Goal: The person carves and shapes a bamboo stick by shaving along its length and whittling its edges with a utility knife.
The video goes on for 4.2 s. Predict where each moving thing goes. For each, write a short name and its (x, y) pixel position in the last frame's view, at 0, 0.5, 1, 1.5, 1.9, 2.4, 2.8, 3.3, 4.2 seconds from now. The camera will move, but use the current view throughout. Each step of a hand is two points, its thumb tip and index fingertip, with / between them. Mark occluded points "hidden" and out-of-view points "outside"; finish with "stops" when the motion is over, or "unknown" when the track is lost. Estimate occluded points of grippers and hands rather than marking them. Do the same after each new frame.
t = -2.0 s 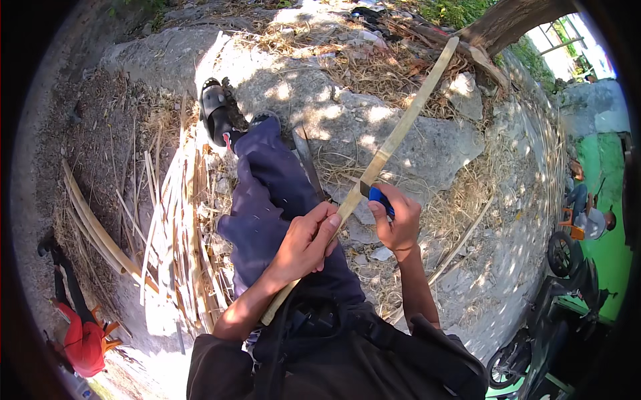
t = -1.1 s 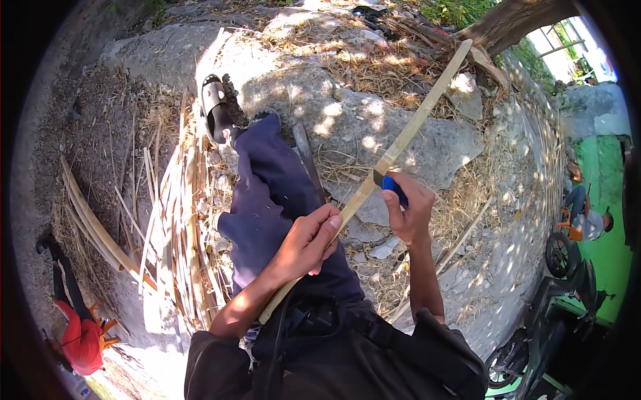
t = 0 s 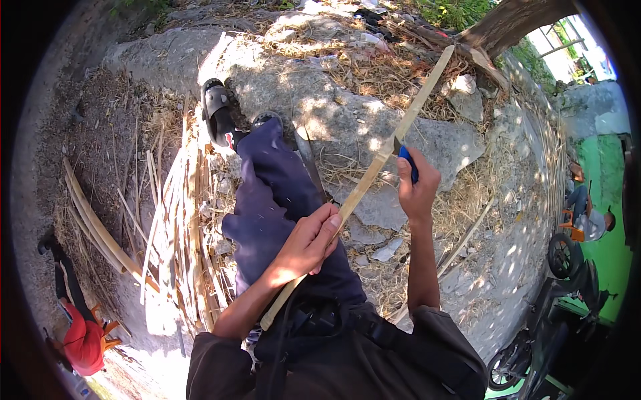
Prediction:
flat bamboo stick: (366, 183) (368, 176) (383, 184) (410, 184) (403, 149) (396, 154) (391, 151) (388, 150) (387, 147)
blue utility knife: (407, 160) (422, 169) (422, 173) (462, 171) (415, 192) (396, 198) (394, 199) stops
left hand: (336, 215)/(338, 232) (345, 216)/(343, 226) (360, 239)/(351, 216) (346, 233)/(349, 247) (336, 216)/(346, 243) (338, 212)/(355, 240) (336, 211)/(356, 234) (329, 210)/(349, 244) (336, 212)/(354, 235)
right hand: (398, 157)/(402, 152) (424, 158)/(409, 153) (402, 163)/(398, 152) (462, 151)/(460, 139) (408, 184)/(394, 175) (365, 199)/(368, 179) (361, 200)/(360, 190) (365, 203)/(358, 200) (368, 201)/(359, 200)

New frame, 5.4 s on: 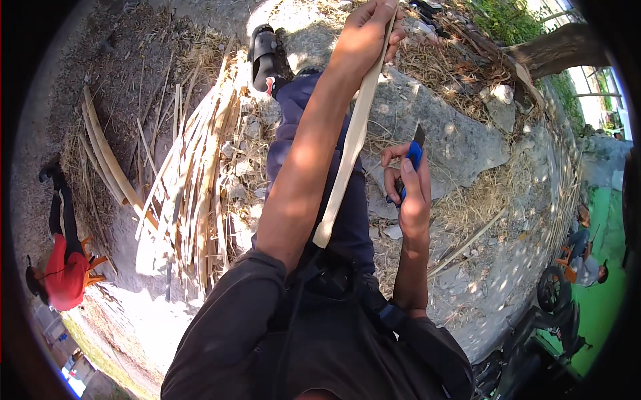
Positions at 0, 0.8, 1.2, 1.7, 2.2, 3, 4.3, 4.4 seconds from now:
flat bamboo stick: (364, 108) (360, 129) (359, 130) (356, 129) (356, 128) (353, 128) (350, 133) (350, 134)
blue utility knife: (413, 157) (366, 168) (359, 188) (359, 179) (362, 172) (359, 175) (347, 199) (342, 210)
left hand: (389, 4)/(396, 22) (386, 17)/(391, 34) (382, 14)/(391, 34) (380, 11)/(389, 32) (375, 10)/(386, 32) (377, 13)/(391, 28) (377, 11)/(385, 29) (376, 12)/(384, 29)
right hand: (402, 159)/(393, 158) (363, 164)/(361, 174) (354, 183)/(357, 185) (354, 179)/(355, 180) (357, 172)/(357, 170) (356, 175)/(355, 170) (344, 200)/(345, 190) (340, 209)/(341, 199)

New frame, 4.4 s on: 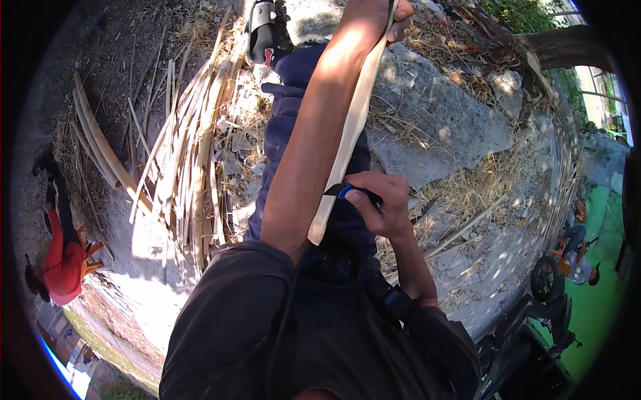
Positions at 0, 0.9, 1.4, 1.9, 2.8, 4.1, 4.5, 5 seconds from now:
flat bamboo stick: (359, 108) (350, 109) (345, 113) (346, 115) (343, 118) (342, 118) (335, 120) (337, 121)
blue utility knife: (349, 192) (343, 185) (331, 209) (338, 199) (334, 206) (331, 223) (332, 239) (332, 236)
left hand: outside outside/(387, 2) outside outside outside outside outside outside
right hand: (347, 191)/(348, 180) (341, 185)/(345, 175) (331, 207)/(333, 199) (335, 200)/(340, 189) (334, 205)/(338, 197) (330, 225)/(329, 219) (335, 233)/(327, 224) (326, 246)/(323, 217)

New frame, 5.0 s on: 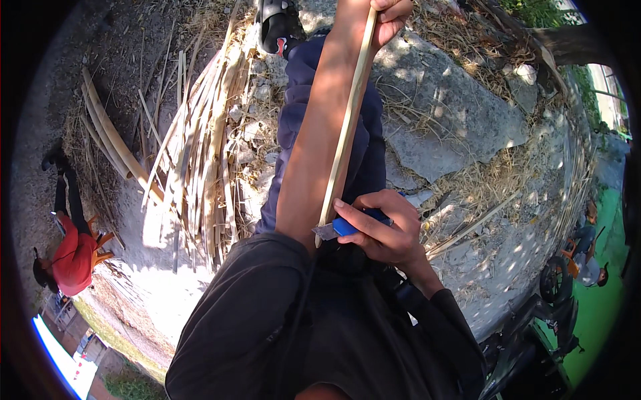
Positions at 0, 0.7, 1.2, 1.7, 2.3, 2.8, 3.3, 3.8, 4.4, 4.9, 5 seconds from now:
flat bamboo stick: (353, 108) (351, 107) (362, 106) (397, 94) (409, 73) (396, 77) (394, 92) (387, 96) (383, 98) stops
blue utility knife: (347, 226) (348, 216) (374, 215) (423, 192) (378, 207) (490, 173) (431, 172) (425, 176) (394, 215) stops
right hand: (340, 237)/(337, 206) (341, 228)/(340, 196) (362, 225)/(370, 184) (387, 196)/(400, 170) (358, 215)/(335, 210) (492, 160)/(485, 141) (404, 170)/(401, 156) (401, 175)/(392, 159) (377, 233)/(384, 200) (371, 230)/(378, 202) (372, 227)/(381, 200)

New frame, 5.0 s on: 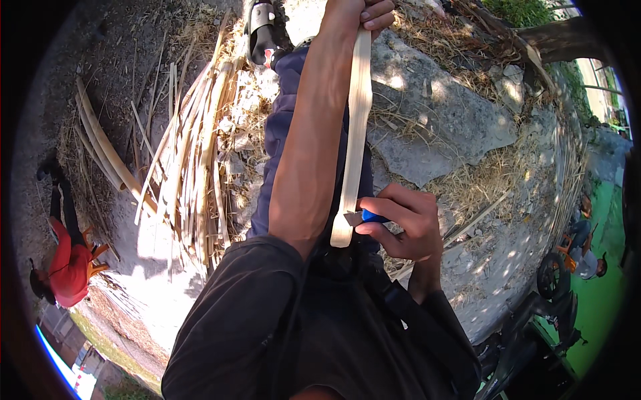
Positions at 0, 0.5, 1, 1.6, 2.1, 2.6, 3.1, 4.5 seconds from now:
blue utility knife: (373, 216) (371, 206) (370, 193) (428, 152) (388, 142) (377, 143) (376, 175) (361, 184)
right hand: (355, 231)/(362, 204) (354, 222)/(363, 196) (354, 206)/(362, 182) (437, 144)/(408, 136) (391, 124)/(377, 142) (375, 131)/(371, 149) (369, 173)/(364, 183) (351, 180)/(351, 182)

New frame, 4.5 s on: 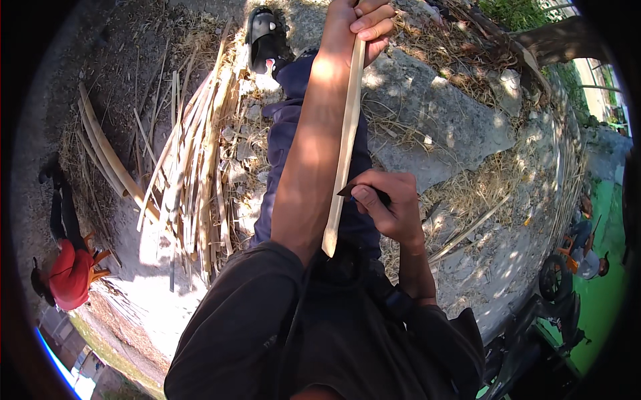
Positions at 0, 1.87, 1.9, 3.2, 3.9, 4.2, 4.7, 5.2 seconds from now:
flat bamboo stick: (351, 120) (361, 175) (365, 174) (312, 213) (312, 210) (309, 212) (325, 204) (323, 209)
blue utility knife: (363, 191) (431, 152) (426, 149) (395, 152) (396, 146) (456, 118) (417, 149) (407, 152)
left hand: outside (369, 193)/(368, 151) (370, 192)/(365, 163) (352, 137)/(338, 179) (352, 132)/(336, 175) (353, 133)/(334, 174) (374, 141)/(370, 173) (371, 138)/(367, 164)
right hand: (353, 187)/(353, 190) (412, 165)/(410, 173) (406, 164)/(404, 171) (382, 161)/(395, 142) (385, 152)/(397, 133) (439, 113)/(446, 105) (402, 149)/(418, 135) (388, 156)/(407, 140)

